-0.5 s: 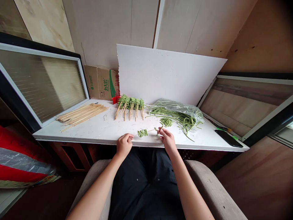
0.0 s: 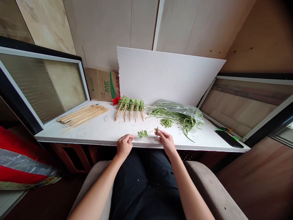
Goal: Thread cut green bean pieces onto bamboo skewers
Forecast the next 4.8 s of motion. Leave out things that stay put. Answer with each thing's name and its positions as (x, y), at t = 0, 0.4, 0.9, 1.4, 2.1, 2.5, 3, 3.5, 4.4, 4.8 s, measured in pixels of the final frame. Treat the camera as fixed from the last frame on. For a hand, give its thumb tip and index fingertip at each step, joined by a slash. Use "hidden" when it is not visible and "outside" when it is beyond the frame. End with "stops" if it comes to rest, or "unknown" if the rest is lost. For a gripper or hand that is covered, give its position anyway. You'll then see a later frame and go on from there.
cut green bean piece: (157, 130) (157, 131) (157, 131) (158, 131) (158, 131) (158, 131) (158, 132) (150, 135) hidden hidden
right hand: (158, 131)/(156, 130) (158, 131)/(156, 131) (157, 133)/(156, 132) (159, 132)/(156, 133) (158, 133)/(157, 133) (158, 133)/(158, 133) (159, 132)/(158, 134) (151, 134)/(151, 136) (158, 133)/(158, 134) (161, 131)/(159, 131)

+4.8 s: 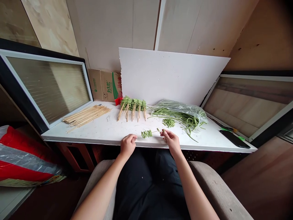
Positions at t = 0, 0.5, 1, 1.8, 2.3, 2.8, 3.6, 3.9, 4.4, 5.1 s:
right hand: (164, 131)/(162, 130) (163, 132)/(161, 131) (162, 132)/(162, 131) (162, 133)/(162, 132) (162, 133)/(160, 133) (162, 133)/(161, 134) (158, 129)/(159, 130) (160, 129)/(158, 131) stops

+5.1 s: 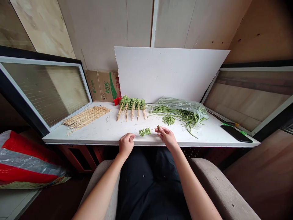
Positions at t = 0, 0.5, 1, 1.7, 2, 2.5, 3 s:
cut green bean piece: (158, 128) (158, 128) (158, 128) (157, 129) (157, 129) (158, 129) (152, 133)
right hand: (160, 128)/(157, 128) (160, 128)/(157, 129) (160, 128)/(157, 129) (159, 128)/(156, 130) (159, 128)/(156, 129) (159, 128)/(158, 129) (154, 131)/(154, 132)

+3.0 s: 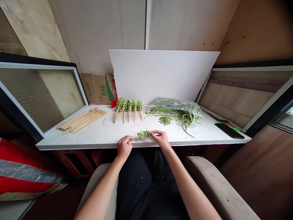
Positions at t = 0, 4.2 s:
bamboo skewer with bean pieces: (142, 135) (123, 132)
left hand: (127, 141)/(133, 139) (115, 134)/(115, 137)
right hand: (150, 131)/(151, 133) (172, 66)/(171, 70)

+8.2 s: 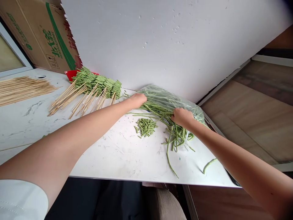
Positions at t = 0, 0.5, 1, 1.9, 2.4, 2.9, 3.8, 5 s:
long green bean: (208, 163) (201, 158) (200, 160) (200, 160) (197, 157) (196, 155) (209, 156) hidden
right hand: (174, 116)/(175, 118) (175, 103)/(175, 106) (169, 108)/(171, 108) (159, 120)/(160, 119) (163, 107)/(164, 108) (163, 107)/(164, 101) (175, 132)/(172, 131) unknown

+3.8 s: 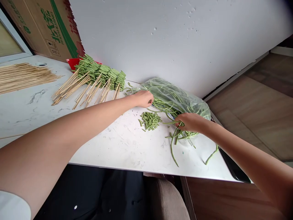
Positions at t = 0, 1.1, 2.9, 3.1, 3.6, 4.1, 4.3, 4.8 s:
long green bean: (214, 152) hidden (219, 128) (217, 158) (215, 156) (196, 105) (228, 152) (221, 140)
left hand: (150, 105)/(150, 105) (160, 102)/(158, 100) (152, 99)/(153, 95) (144, 104)/(142, 101) (140, 105)/(139, 103) (141, 97)/(138, 97) (141, 97)/(139, 96) (123, 118)/(125, 116)

